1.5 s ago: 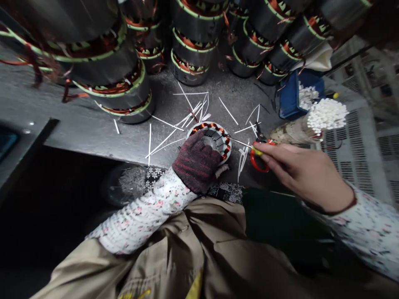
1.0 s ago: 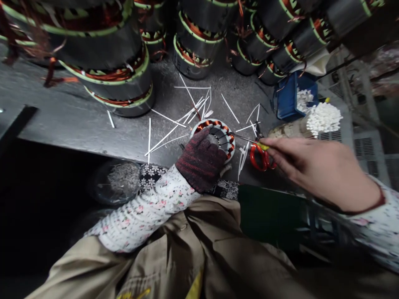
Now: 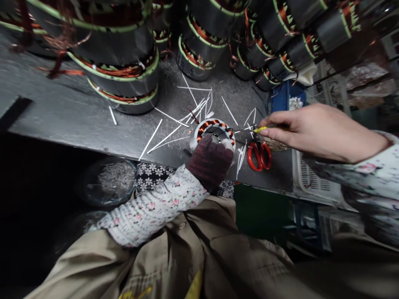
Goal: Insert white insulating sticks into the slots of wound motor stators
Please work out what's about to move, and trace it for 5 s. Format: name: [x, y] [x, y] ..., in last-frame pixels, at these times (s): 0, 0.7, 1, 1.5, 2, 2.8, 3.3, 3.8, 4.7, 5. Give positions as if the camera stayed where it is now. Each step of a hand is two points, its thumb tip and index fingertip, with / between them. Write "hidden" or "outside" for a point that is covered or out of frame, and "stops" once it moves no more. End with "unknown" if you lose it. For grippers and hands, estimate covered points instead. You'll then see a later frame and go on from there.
wound motor stator: [214, 140] [216, 141] [219, 146] [219, 145] [221, 146] [222, 147] [223, 148] [226, 150] stops
yellow-handled screwdriver: [260, 130] [256, 118] [264, 109] [275, 138] [254, 138] [236, 121] [232, 118] hidden hidden hidden
left hand: [233, 159]/[229, 149] [237, 160]/[227, 155] [225, 126]/[222, 108] [213, 131]/[220, 113] [214, 133]/[221, 122] [215, 134]/[221, 121] [215, 135]/[221, 121] [215, 139]/[221, 118] [216, 138]/[221, 114] [216, 138]/[221, 111]
right hand: [261, 132]/[260, 129] [257, 121]/[258, 120] [267, 111]/[266, 109] [263, 135]/[251, 128] [250, 135]/[244, 132] [239, 114]/[245, 118] [222, 103]/[222, 106] unknown

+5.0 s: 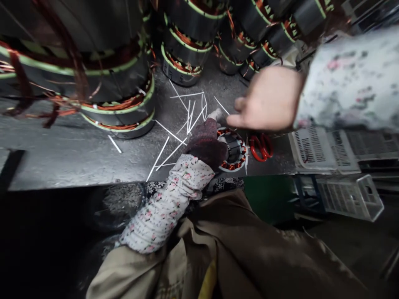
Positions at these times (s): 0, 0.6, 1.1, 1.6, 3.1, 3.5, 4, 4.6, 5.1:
wound motor stator: [231, 151] [225, 150] [217, 147] [216, 148] [206, 126] [200, 125] hidden hidden hidden
yellow-handled screwdriver: hidden hidden [302, 100] [347, 121] [303, 101] stops
stack of wound stators: [94, 75] [94, 75] [94, 75] [94, 75] [94, 75] [94, 75] [94, 75] [94, 75] outside
left hand: [220, 141]/[220, 114] [217, 138]/[219, 114] [213, 139]/[223, 121] [233, 138]/[235, 119] [197, 103]/[185, 103] [170, 125]/[167, 119] [156, 124]/[154, 118] [151, 138]/[148, 125] [166, 157]/[147, 132]
right hand: [234, 123]/[238, 123] [242, 123]/[239, 130] [300, 111]/[292, 106] [339, 117]/[341, 118] [275, 146]/[264, 145] [201, 152]/[206, 146] unknown

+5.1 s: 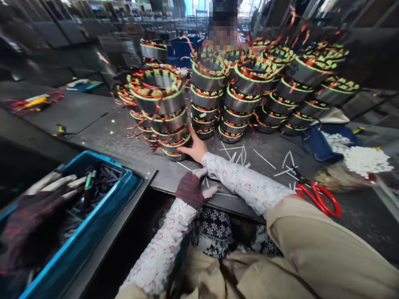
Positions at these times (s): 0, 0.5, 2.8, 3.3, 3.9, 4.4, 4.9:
wound motor stator: [158, 92] [145, 85] stops
stack of wound stators: [173, 135] [163, 125] stops
wound motor stator: hidden hidden hidden hidden [247, 188] [272, 197] [257, 189]
left hand: [216, 186]/[207, 169] [224, 177]/[209, 159] unknown
right hand: [177, 147]/[186, 123] [242, 160]/[240, 155] [259, 195]/[253, 192] [264, 191]/[257, 193] [290, 182]/[281, 180] [276, 149]/[277, 155] [317, 175]/[318, 175]

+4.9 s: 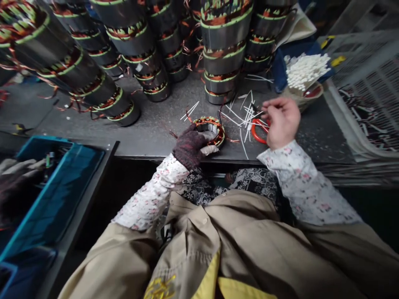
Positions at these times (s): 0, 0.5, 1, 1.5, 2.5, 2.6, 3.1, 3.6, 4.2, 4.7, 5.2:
wound motor stator: [208, 135] [222, 133] stops
white insulating stick: hidden [298, 91] [248, 148] [237, 143] [248, 156] [247, 157] [249, 155] [252, 157] [248, 157] [238, 148] [237, 149]
left hand: [217, 147]/[217, 140] [233, 147]/[233, 141] [236, 149]/[231, 126] [229, 140]/[228, 121] [232, 144]/[232, 131] [232, 144]/[233, 132] [235, 143]/[233, 132] [236, 144]/[235, 132] [236, 144]/[234, 130] [236, 143]/[239, 139] [237, 143]/[239, 138]
right hand: [263, 105]/[264, 105] [303, 91]/[303, 95] [264, 178]/[258, 180] [240, 144]/[239, 148] [199, 184]/[200, 182] [204, 196]/[211, 200] [234, 199]/[242, 202] unknown

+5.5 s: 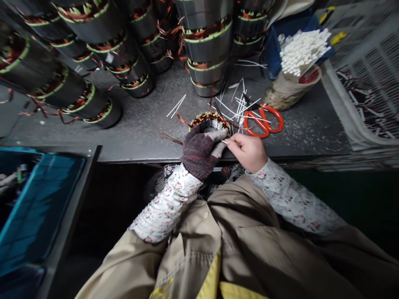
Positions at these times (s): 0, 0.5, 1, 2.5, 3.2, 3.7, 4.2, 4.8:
wound motor stator: [209, 131] [211, 130] [208, 131] [219, 132] [209, 131] stops
white insulating stick: [225, 142] [232, 144] [231, 141] [236, 92] stops
white insulating stick: hidden hidden hidden [293, 74] [240, 151] [230, 139] [229, 142] [226, 143]
left hand: [224, 142]/[228, 134] [225, 143]/[229, 138] [224, 147]/[218, 131] [220, 152]/[216, 147] [224, 148]/[220, 138] [225, 146]/[212, 115] [223, 142]/[216, 114] [224, 142]/[228, 135]
right hand: [226, 141]/[231, 149] [246, 132]/[249, 150] [237, 140]/[238, 152] [290, 78]/[294, 79] [255, 171]/[252, 178] [247, 143]/[241, 155] [231, 143]/[232, 152] [225, 141]/[231, 147]

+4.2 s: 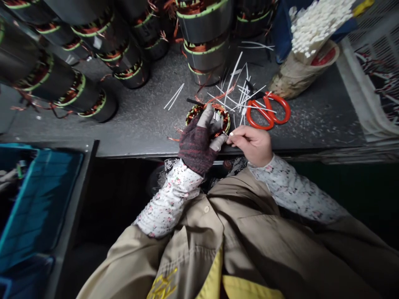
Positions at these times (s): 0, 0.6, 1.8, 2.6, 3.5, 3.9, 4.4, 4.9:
wound motor stator: [208, 121] [208, 123] [217, 125] [210, 124] stops
white insulating stick: [229, 135] [226, 136] [219, 138] hidden hidden hidden hidden hidden
white insulating stick: hidden hidden hidden [337, 56] [262, 126] [239, 147] [231, 128] [229, 138]
left hand: [223, 135]/[215, 104] [224, 135]/[228, 128] [206, 139]/[212, 132] [226, 140]/[222, 136] [227, 141]/[225, 114] [227, 142]/[225, 114] [224, 140]/[221, 113] [225, 135]/[225, 129]
right hand: [231, 136]/[232, 146] [225, 134]/[231, 140] [230, 145]/[219, 141] [324, 64]/[326, 64] unknown

